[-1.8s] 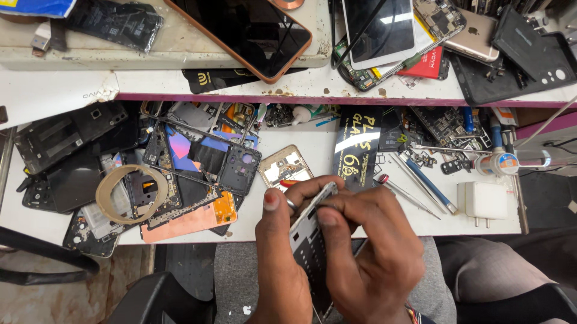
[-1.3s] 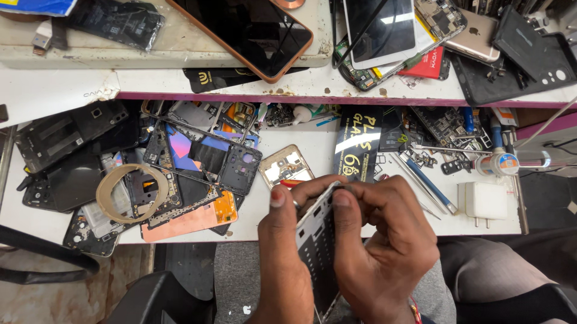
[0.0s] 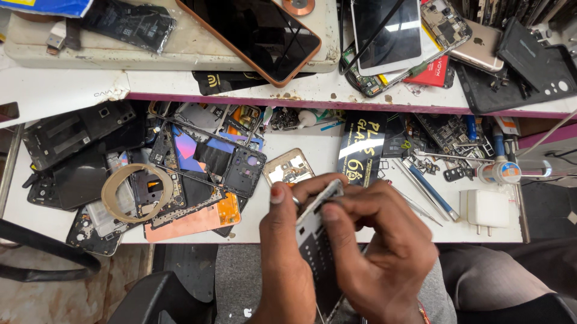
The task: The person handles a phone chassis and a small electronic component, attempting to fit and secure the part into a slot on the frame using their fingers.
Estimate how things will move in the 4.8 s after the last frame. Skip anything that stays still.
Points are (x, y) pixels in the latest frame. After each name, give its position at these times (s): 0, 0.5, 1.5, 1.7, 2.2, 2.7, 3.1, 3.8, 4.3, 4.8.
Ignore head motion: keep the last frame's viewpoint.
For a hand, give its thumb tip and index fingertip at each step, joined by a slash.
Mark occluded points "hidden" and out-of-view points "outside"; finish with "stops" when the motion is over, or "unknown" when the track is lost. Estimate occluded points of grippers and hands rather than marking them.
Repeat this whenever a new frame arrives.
white phone chassis with perforated black panel: (317, 252) (322, 249) (321, 244) (318, 245) (317, 244) (322, 240) (320, 243) (322, 242) stops
small flat dark metal piece: hidden (347, 191) (348, 185) (334, 189) (329, 194) (347, 185) (343, 185) hidden hidden hidden
left hand: (272, 188)/(340, 182) (275, 186)/(341, 181) (271, 184)/(338, 178) (267, 184)/(335, 178) (273, 178)/(339, 177) (276, 179)/(342, 179) (272, 181)/(337, 177) (271, 183)/(337, 175) (274, 179)/(339, 178) (282, 178)/(345, 179)
right hand: (335, 203)/(342, 205) (339, 198)/(343, 200) (339, 192)/(343, 193) (335, 193)/(343, 195) (330, 194)/(335, 194) (336, 190)/(341, 194) (334, 188)/(339, 195) (339, 190)/(344, 192) (340, 190)/(344, 192) (344, 189)/(347, 195)

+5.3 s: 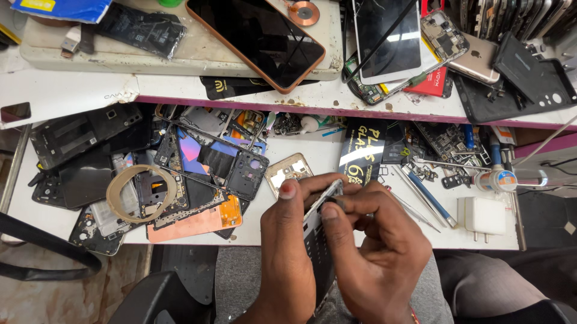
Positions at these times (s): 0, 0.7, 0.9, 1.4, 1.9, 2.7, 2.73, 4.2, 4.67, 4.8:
white phone chassis with perforated black panel: (319, 248) (321, 246) (323, 247) (322, 244) (315, 245) (316, 245) (317, 245) (349, 275) (355, 280) (357, 281)
small flat dark metal piece: (334, 201) (343, 195) (346, 193) (340, 194) hidden hidden hidden (452, 169) (450, 176) (449, 178)
left hand: (282, 181)/(344, 183) (287, 182)/(347, 185) (286, 182)/(343, 184) (283, 179)/(343, 181) (285, 179)/(344, 185) (286, 177)/(341, 186) (287, 178)/(342, 187) (297, 184)/(386, 211) (305, 186)/(397, 220) (306, 186)/(400, 220)
right hand: (330, 212)/(337, 210) (324, 209)/(330, 207) (331, 200)/(335, 200) (330, 210)/(334, 210) (324, 208)/(330, 209) (322, 206)/(328, 209) (323, 206)/(329, 208) (449, 174)/(433, 171) (451, 181)/(451, 182) (462, 172)/(451, 195)

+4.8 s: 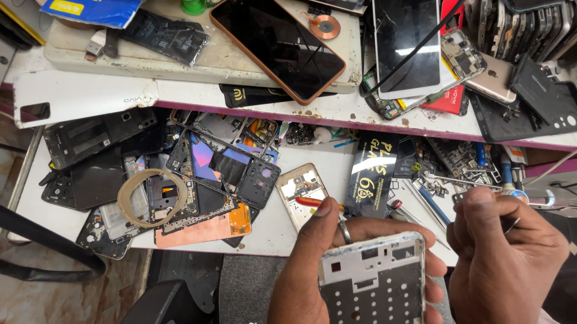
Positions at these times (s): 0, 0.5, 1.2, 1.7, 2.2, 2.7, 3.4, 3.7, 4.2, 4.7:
white phone chassis with perforated black panel: (374, 295) (396, 289) (302, 258) (297, 253) (294, 256) (293, 234) (356, 277) (356, 273) (352, 281) (358, 288)
small flat dark metal piece: (463, 196) (459, 202) (439, 204) (431, 199) (424, 199) (433, 212) (446, 230) (431, 250) (394, 248) (410, 247)
left hand: (323, 198)/(417, 236) (336, 198)/(448, 247) (430, 302)/(439, 263) (421, 310)/(433, 262) (417, 301)/(419, 263) (467, 251)/(441, 218) (293, 185)/(381, 231) (296, 187)/(384, 213) (291, 201)/(387, 233) (296, 190)/(395, 226)
right hand: (477, 191)/(464, 213) (470, 202)/(463, 182) (452, 206)/(444, 193) (442, 204)/(435, 189) (437, 201)/(428, 188) (441, 211)/(435, 195) (455, 240)/(459, 226) (432, 248)/(450, 238) (390, 252)/(409, 233) (418, 255)/(439, 249)

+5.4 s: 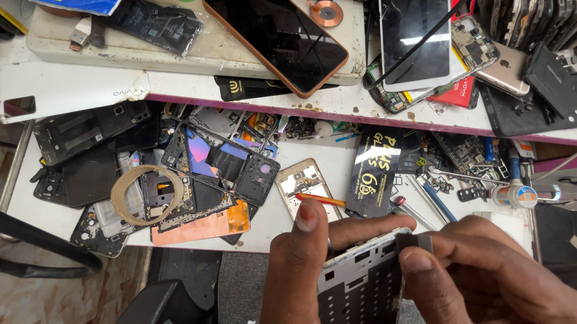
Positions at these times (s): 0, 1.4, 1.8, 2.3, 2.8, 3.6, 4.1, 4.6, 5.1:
white phone chassis with perforated black panel: (361, 288) (370, 293) (368, 293) (358, 296) (360, 296) (361, 291) (348, 296) (345, 260) (341, 254)
small flat dark metal piece: (415, 242) (416, 247) (414, 248) (412, 247) (410, 249) (402, 250) (388, 250) (341, 274) (337, 272)
left hand: (299, 194)/(402, 230) (322, 241)/(399, 236) (332, 250)/(398, 237) (290, 223)/(394, 238) (307, 223)/(389, 234) (322, 256)/(384, 235) (294, 219)/(385, 228) (293, 206)/(373, 224) (308, 206)/(365, 222)
right hand: (414, 244)/(419, 244) (414, 256)/(411, 247) (407, 260)/(404, 249) (413, 251)/(413, 253) (407, 260)/(409, 257) (399, 260)/(415, 258) (379, 267)/(400, 275) (347, 276)/(363, 279) (337, 273)/(351, 270)

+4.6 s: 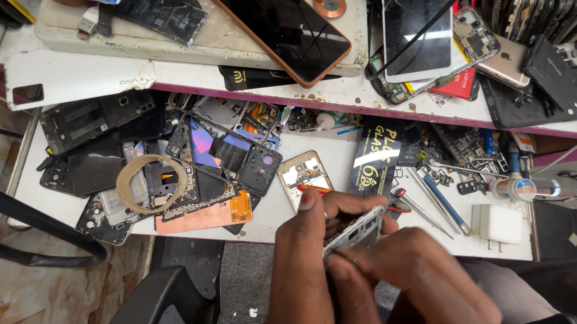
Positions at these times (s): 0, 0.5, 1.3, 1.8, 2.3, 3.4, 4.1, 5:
white phone chassis with perforated black panel: (347, 243) (343, 237) (338, 228) (336, 227) (338, 225) (337, 238) (342, 272) (344, 282)
small flat dark metal piece: (343, 257) (339, 255) (334, 239) (337, 233) (337, 241) (341, 229) (344, 241) (338, 262)
left hand: (297, 189)/(375, 209) (311, 189)/(367, 207) (301, 175)/(357, 186) (308, 177)/(356, 185) (305, 179)/(359, 185) (311, 179)/(362, 183) (321, 181)/(375, 202) (324, 185)/(376, 203)
right hand: (349, 259)/(364, 262) (339, 255)/(353, 253) (336, 232)/(344, 230) (334, 228)/(344, 222) (331, 227)/(343, 223) (341, 235)/(352, 227) (340, 240)/(349, 227) (338, 253)/(349, 241)

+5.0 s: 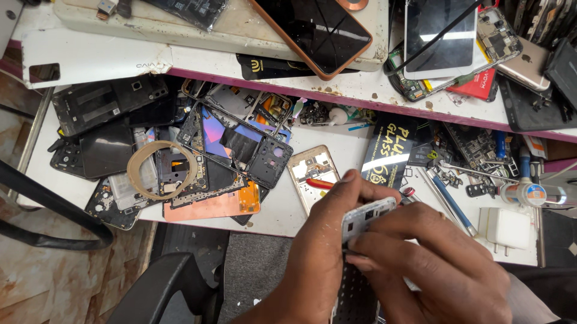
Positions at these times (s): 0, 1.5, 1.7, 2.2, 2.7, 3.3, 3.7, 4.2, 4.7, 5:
small flat dark metal piece: (353, 254) (365, 227) (361, 227) (364, 225) (363, 224) (357, 232) (355, 228) (355, 224) stops
left hand: (340, 176)/(391, 197) (351, 182)/(383, 217) (356, 182)/(388, 220) (355, 181)/(387, 217) (352, 179)/(382, 217) (351, 180)/(385, 225) (354, 179)/(383, 220) (357, 179)/(381, 218) (356, 178)/(378, 224) (358, 181)/(382, 212)
right hand: (354, 245)/(366, 233) (387, 221)/(385, 209) (378, 218)/(379, 206) (384, 216)/(385, 205) (380, 217)/(378, 205) (372, 214)/(372, 204) (375, 221)/(373, 209) (366, 222)/(363, 212) (383, 213)/(380, 203) (375, 219)/(374, 209)

